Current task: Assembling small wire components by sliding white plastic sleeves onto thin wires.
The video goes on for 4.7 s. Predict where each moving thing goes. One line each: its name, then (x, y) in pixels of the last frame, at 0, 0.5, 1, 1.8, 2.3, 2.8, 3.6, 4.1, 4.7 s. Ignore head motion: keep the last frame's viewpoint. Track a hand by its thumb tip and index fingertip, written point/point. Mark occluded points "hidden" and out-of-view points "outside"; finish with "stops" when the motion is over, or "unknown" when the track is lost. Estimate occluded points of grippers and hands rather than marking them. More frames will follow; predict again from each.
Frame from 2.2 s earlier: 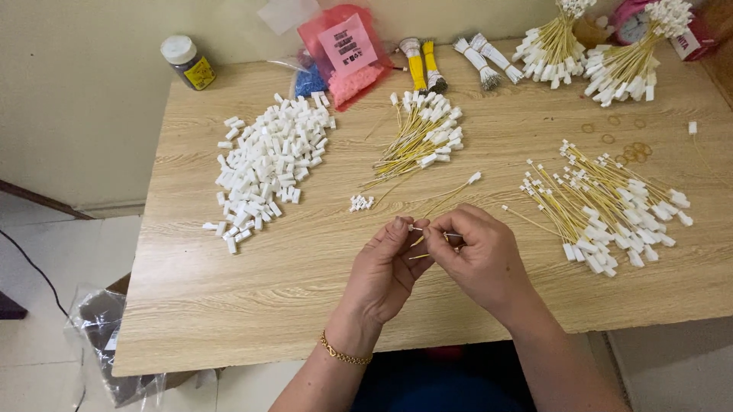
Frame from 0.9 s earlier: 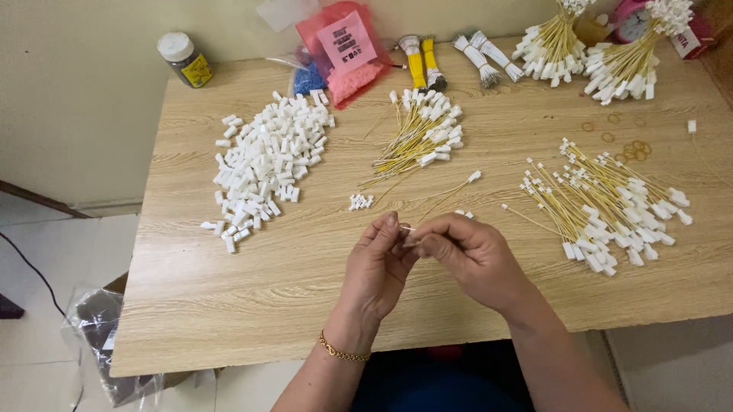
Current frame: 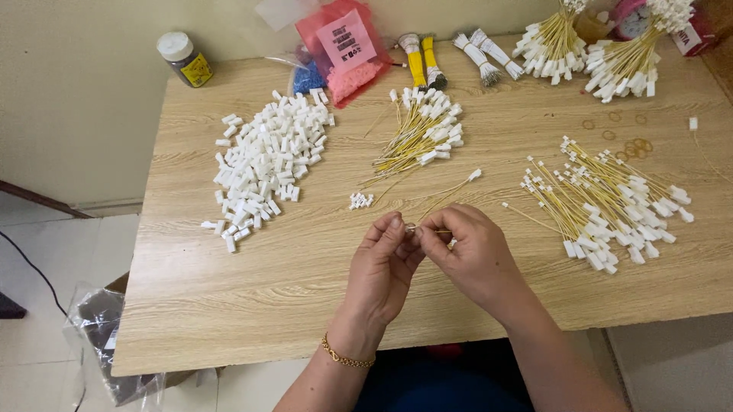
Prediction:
yellow and white wire lead with white sleeves: (448, 191) (448, 191) (448, 192) (440, 221) (438, 223) (431, 232) (435, 228) (445, 236) (447, 233)
left hand: (395, 222)/(397, 217) (400, 222)/(399, 219) (381, 227)/(379, 224) (448, 231)/(437, 201) (399, 233)/(403, 238) (410, 242)/(410, 246) (360, 215)/(356, 212) (409, 232)/(409, 227) (408, 227)/(410, 222)
right hand: (417, 228)/(426, 235) (416, 228)/(424, 234) (438, 206)/(437, 198) (460, 215)/(455, 208) (485, 218)/(481, 209) (421, 239)/(418, 243) (416, 227)/(416, 226) (422, 236)/(424, 235) (425, 226)/(426, 230)

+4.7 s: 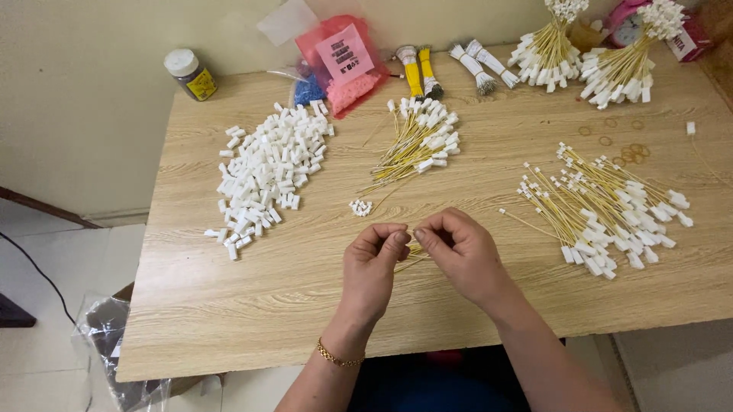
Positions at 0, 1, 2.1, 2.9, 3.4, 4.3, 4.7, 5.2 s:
yellow and white wire lead with white sleeves: (440, 238) (435, 242) (436, 246) (431, 240) (434, 238) (431, 238) (416, 237) hidden
left hand: (402, 233)/(405, 228) (394, 238)/(396, 227) (401, 244)/(406, 235) (390, 233)/(396, 224) (395, 235)/(399, 227) (397, 239)/(401, 231) (375, 242)/(376, 235) (371, 238)/(373, 229)
right hand: (418, 232)/(419, 235) (416, 240)/(420, 242) (416, 241)/(420, 247) (410, 240)/(409, 238) (417, 235)/(421, 241) (409, 232)/(414, 239) (430, 184)/(427, 175) (427, 173)/(427, 167)

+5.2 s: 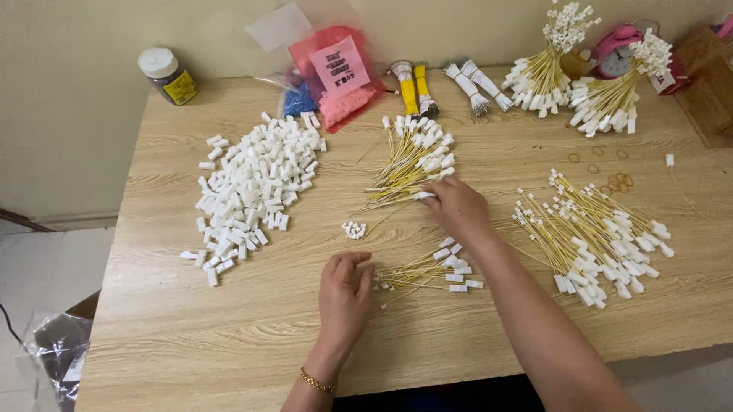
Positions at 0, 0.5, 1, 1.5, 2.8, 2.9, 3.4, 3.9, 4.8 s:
yellow and white wire lead with white sleeves: (393, 203) (413, 246) (429, 250) (429, 270) (446, 278) stops
tiny white plastic connector: hidden hidden hidden hidden (394, 254) (401, 258) (407, 267) (410, 270) (412, 270)
left hand: (370, 269)/(371, 259) (431, 252)/(429, 233) (391, 261)/(396, 262) (398, 289)/(401, 291) (388, 255)/(394, 242) (393, 258)/(402, 247) (401, 269)/(406, 260) stops
right hand: (425, 199)/(424, 191) (442, 239)/(437, 232) (488, 238)/(490, 227) (413, 277)/(412, 281) (427, 277)/(427, 275) (429, 278)/(429, 277) (430, 277)/(434, 284) stops

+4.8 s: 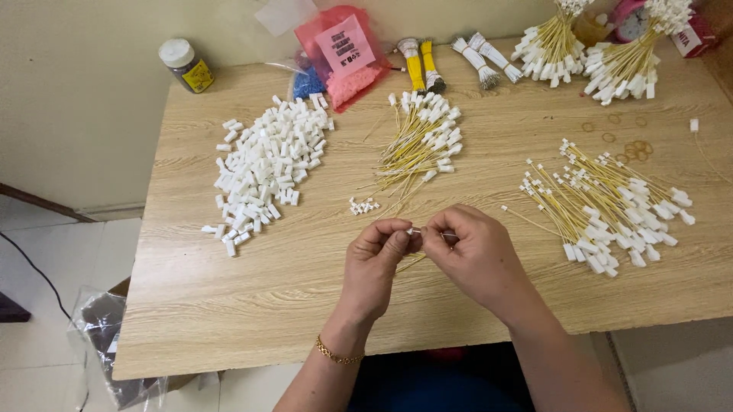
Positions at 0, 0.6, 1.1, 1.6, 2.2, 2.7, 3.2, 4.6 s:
yellow and white wire lead with white sleeves: (444, 235) (440, 235) (426, 227) (430, 229) (422, 225) (419, 220) (430, 219) (413, 238)
tiny white plastic connector: (410, 231) (408, 234) (393, 227) (395, 222) (390, 221) (388, 217) (399, 217) hidden
left hand: (402, 233)/(407, 225) (400, 233)/(405, 229) (386, 228)/(391, 222) (387, 224)/(391, 217) (381, 222)/(384, 216) (378, 219)/(381, 215) (390, 217)/(394, 213) (352, 238)/(354, 227)
right hand: (427, 232)/(431, 241) (418, 228)/(422, 236) (411, 225)/(408, 227) (412, 234)/(410, 236) (397, 221)/(405, 233) (397, 217)/(407, 229) (408, 214)/(417, 227) (431, 262)/(423, 224)

